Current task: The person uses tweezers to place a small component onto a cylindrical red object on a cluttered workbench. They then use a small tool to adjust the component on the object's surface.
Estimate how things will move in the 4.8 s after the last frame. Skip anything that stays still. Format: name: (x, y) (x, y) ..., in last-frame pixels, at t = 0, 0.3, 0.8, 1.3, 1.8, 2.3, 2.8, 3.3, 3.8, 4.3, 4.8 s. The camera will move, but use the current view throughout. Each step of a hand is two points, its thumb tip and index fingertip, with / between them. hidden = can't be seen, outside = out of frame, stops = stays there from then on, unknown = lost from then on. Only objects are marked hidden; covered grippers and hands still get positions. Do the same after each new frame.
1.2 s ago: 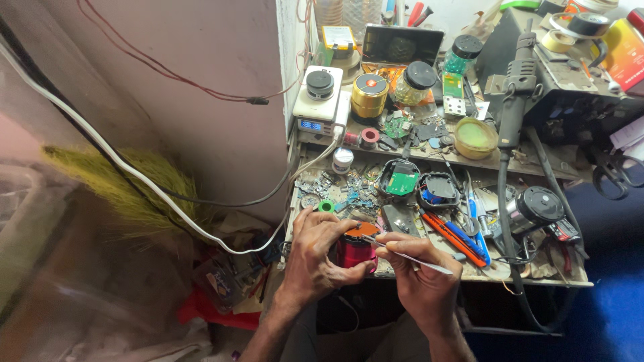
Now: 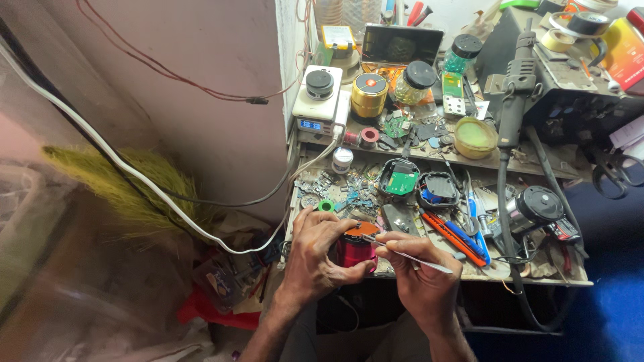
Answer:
metal tweezers: (408, 256) (411, 259) (411, 263) (413, 266) stops
right hand: (383, 252)/(390, 246) (387, 253)/(394, 247) (389, 257)/(395, 251) (390, 258)/(394, 252) (388, 261)/(394, 254) (389, 259)/(393, 255) (384, 262)/(392, 256) (393, 271)/(395, 262) (387, 267)/(393, 257) (383, 260)/(393, 257) (383, 260)/(393, 256)

